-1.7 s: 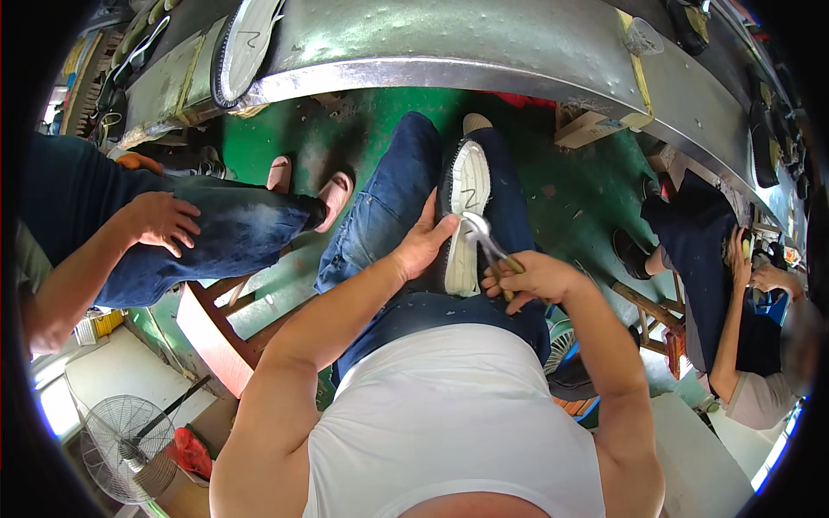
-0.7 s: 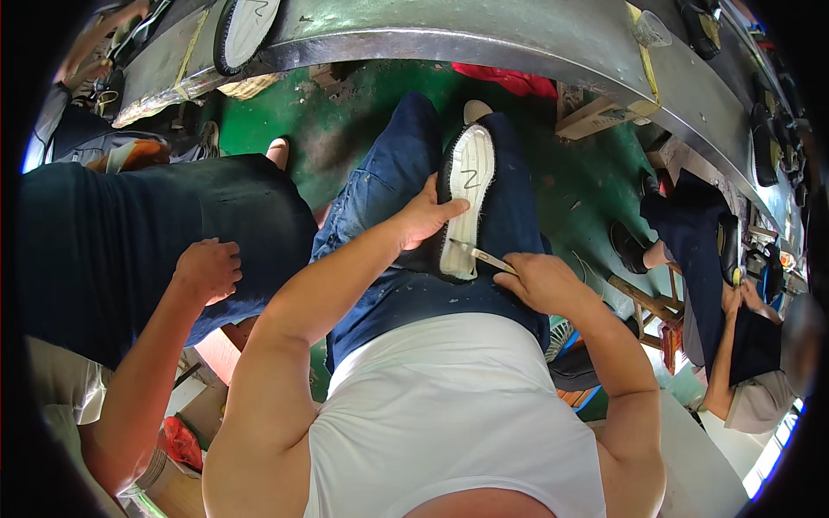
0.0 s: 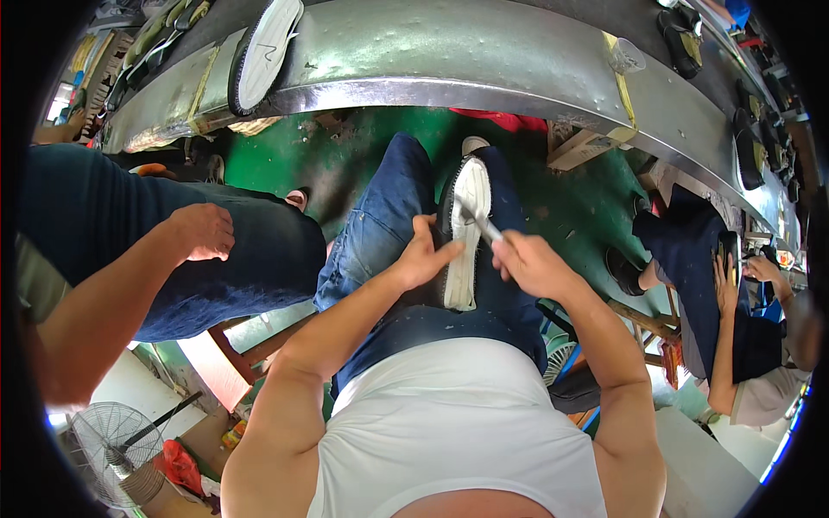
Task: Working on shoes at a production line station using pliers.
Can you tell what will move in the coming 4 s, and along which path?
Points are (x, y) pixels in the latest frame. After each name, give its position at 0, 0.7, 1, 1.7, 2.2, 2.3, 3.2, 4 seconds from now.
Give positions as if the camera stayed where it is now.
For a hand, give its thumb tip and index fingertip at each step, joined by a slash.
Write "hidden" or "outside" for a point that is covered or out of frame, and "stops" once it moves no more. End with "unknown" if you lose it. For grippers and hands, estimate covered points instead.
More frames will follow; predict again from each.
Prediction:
metal lasting pliers: (484, 225) (498, 293) (503, 288) stops
black shoe on last, white insole marked 2: (465, 233) (429, 110) (424, 110) (422, 114) (432, 121) (431, 121) (416, 116) (446, 130)
left hand: (461, 247)/(430, 214) (399, 101)/(466, 102) (386, 92)/(465, 95) (389, 117)/(464, 120) (391, 132)/(457, 134) (392, 132)/(456, 134) (410, 137)/(458, 136) (423, 131)/(480, 135)
right hand: (495, 242)/(503, 259) (508, 306)/(522, 286) (508, 243)/(521, 211) (468, 200)/(482, 183) (497, 127)/(490, 122) (499, 132)/(494, 124) (429, 168)/(458, 148) (451, 100)/(468, 56)

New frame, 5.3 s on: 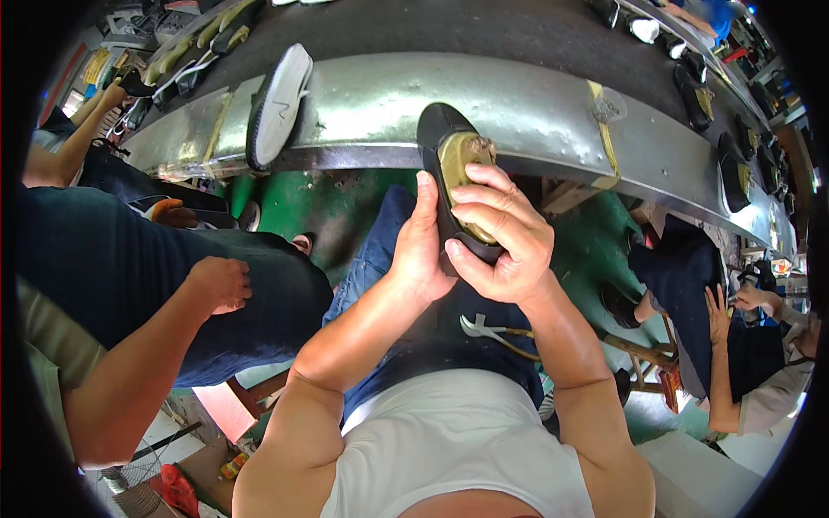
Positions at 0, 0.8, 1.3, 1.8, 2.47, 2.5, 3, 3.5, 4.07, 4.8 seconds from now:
metal lasting pliers: (495, 333) (495, 333) (498, 333) (519, 335) (462, 295) (458, 293) (445, 268) (445, 260) (449, 265) (479, 348)
black shoe on last, white insole marked 2: (459, 184) (531, 21) (517, 40) stops
black shoe on last, white insole marked 2: (278, 106) (281, 107) (406, 223) (461, 309) (404, 287) (403, 288) (407, 287) (409, 286) (413, 283) (379, 298)
left hand: (418, 177)/(473, 175) (288, 134)/(272, 137) (388, 270)/(378, 231) (510, 291)/(486, 252) (392, 248)/(390, 213) (389, 248)/(389, 215) (393, 246)/(396, 218) (401, 239)/(401, 218) (402, 230)/(400, 215) (406, 356)/(397, 336)
right hand: (451, 247)/(460, 210) (527, 48)/(557, 27) (504, 351)/(512, 326) (518, 357)/(531, 341) (467, 335)/(460, 318) (461, 332)/(454, 316) (449, 295)/(437, 294) (443, 284)/(441, 285) (465, 297)/(465, 287) (405, 329)/(416, 312)

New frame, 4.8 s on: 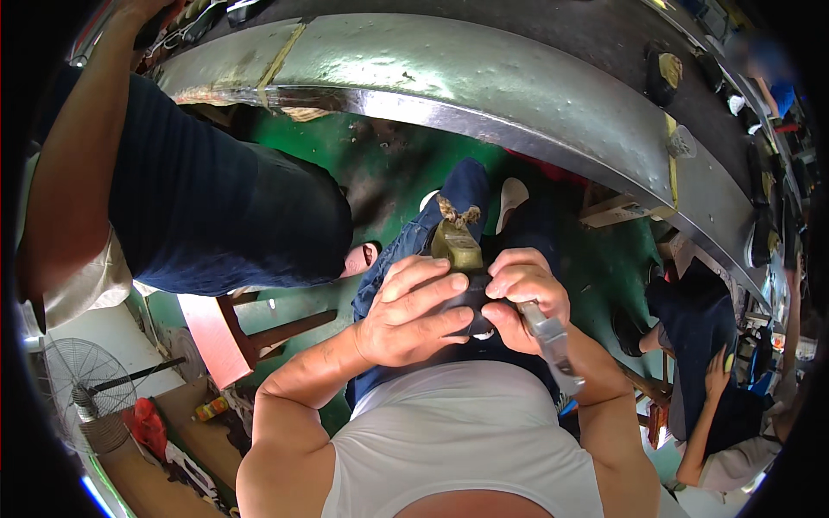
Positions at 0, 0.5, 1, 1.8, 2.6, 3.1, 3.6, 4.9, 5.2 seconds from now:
metal lasting pliers: (547, 339) (493, 242) (562, 176) (562, 291) (510, 296) (534, 265) (532, 239) (559, 298) (541, 284)
black shoe on last, white insole marked 2: (459, 268) (446, 275) (486, 231) (511, 273) (505, 266) (509, 263) (505, 264) (501, 271) (508, 270)
left hand: (461, 335)/(466, 312) (472, 333)/(457, 310) (467, 273)/(453, 207) (495, 286)/(509, 250) (475, 244)/(482, 249) (499, 263)/(506, 232) (498, 279)/(493, 243) (514, 252)/(515, 233) (490, 257)/(482, 260)
right hand: (479, 307)/(502, 291) (465, 279)/(461, 241) (533, 211)/(533, 188) (552, 315)/(550, 301) (514, 325)/(520, 316) (540, 294)/(543, 285) (533, 260)/(542, 261) (553, 323)/(550, 313) (542, 315)/(543, 307)

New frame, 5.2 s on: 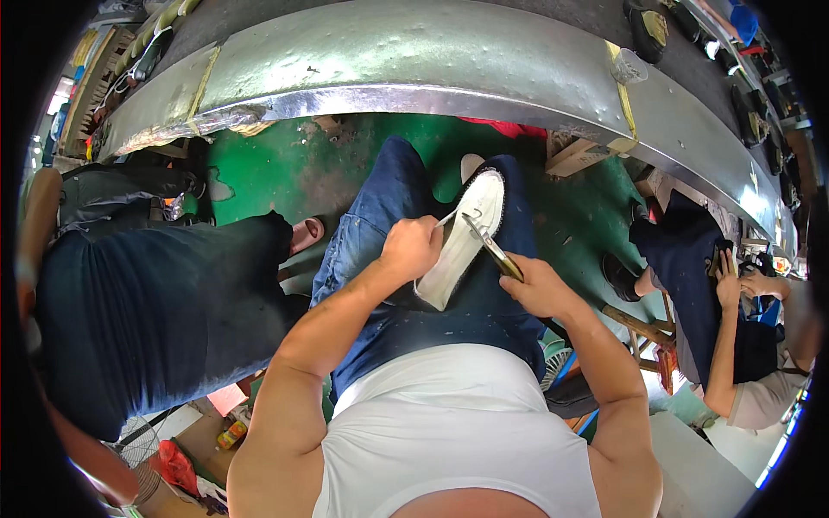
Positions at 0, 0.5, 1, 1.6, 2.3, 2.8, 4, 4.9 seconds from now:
metal lasting pliers: (492, 247) (496, 228) (496, 232) (478, 252) (501, 252) (484, 210) (482, 307) (498, 274)
black shoe on last, white insole marked 2: (461, 238) (468, 237) (472, 245) (460, 238) (457, 239) (457, 242) (467, 249) (473, 255)
left hand: (438, 228)/(432, 233) (449, 204)/(447, 214) (449, 201)/(468, 216) (449, 211)/(458, 205) (468, 214)/(459, 207) (473, 218)/(449, 207) (469, 259)/(444, 213) (464, 295)/(435, 234)
right hand: (505, 279)/(506, 270) (520, 256)/(528, 253) (520, 256)/(531, 255) (478, 273)/(485, 268) (505, 271)/(497, 280) (493, 230)/(502, 244) (501, 322)/(509, 315) (497, 295)/(502, 297)

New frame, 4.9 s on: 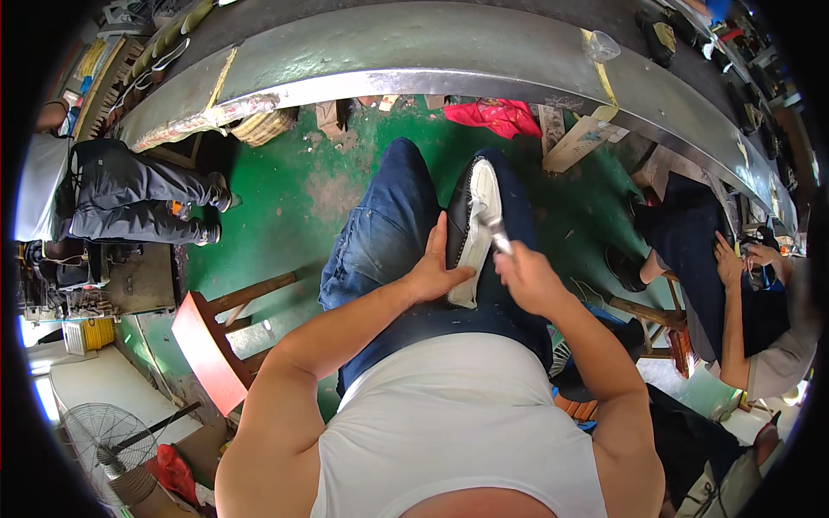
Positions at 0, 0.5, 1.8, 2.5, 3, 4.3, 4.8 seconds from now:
metal lasting pliers: (499, 236) (498, 208) (501, 279) stops
black shoe on last, white insole marked 2: (474, 231) (455, 224) (421, 118) (423, 107) (427, 94) outside outside
left hand: (468, 269)/(437, 214) (454, 251)/(429, 212) (366, 107)/(427, 104) (368, 86)/(420, 79) (372, 76)/(420, 68) outside outside
right hand: (499, 256)/(505, 263) (504, 214)/(507, 237) (465, 214)/(469, 168) (411, 128)/(429, 86) (403, 105)/(407, 66) (483, 20)/(486, 20) (490, 21)/(492, 17)

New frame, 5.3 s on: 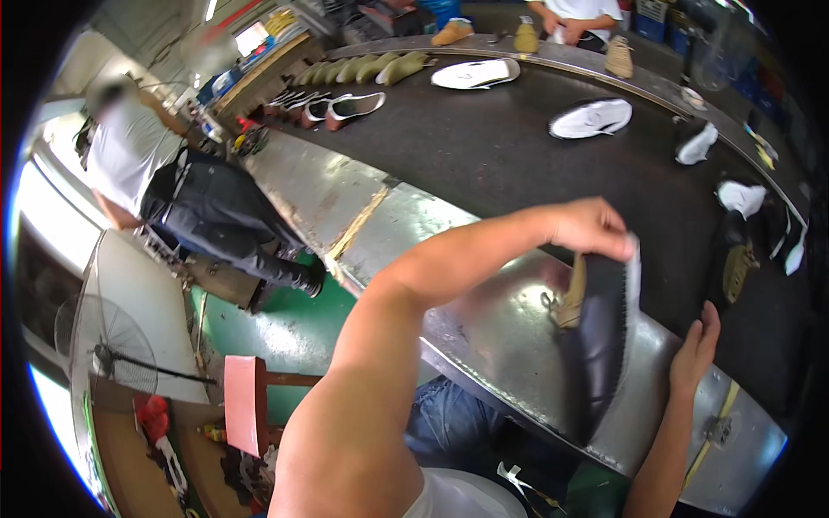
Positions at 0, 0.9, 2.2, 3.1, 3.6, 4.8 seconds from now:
metal lasting pliers: (528, 487) (528, 487) (558, 498) (516, 446) (524, 428) (524, 481)
black shoe on last with white edge: (602, 337) (585, 360) stops
black shoe, white insole marked S: (591, 118) (558, 146) outside (414, 502) (430, 497) outside
left hand: (626, 237)/(622, 239) (532, 158)/(538, 170) (469, 499)/(491, 455) (436, 464)/(452, 439) (453, 462)/(468, 434) (461, 514)/(496, 484)
right hand: (698, 320)/(707, 301) (673, 316)/(688, 301) outside (454, 508)/(470, 503) (470, 498)/(481, 493) outside

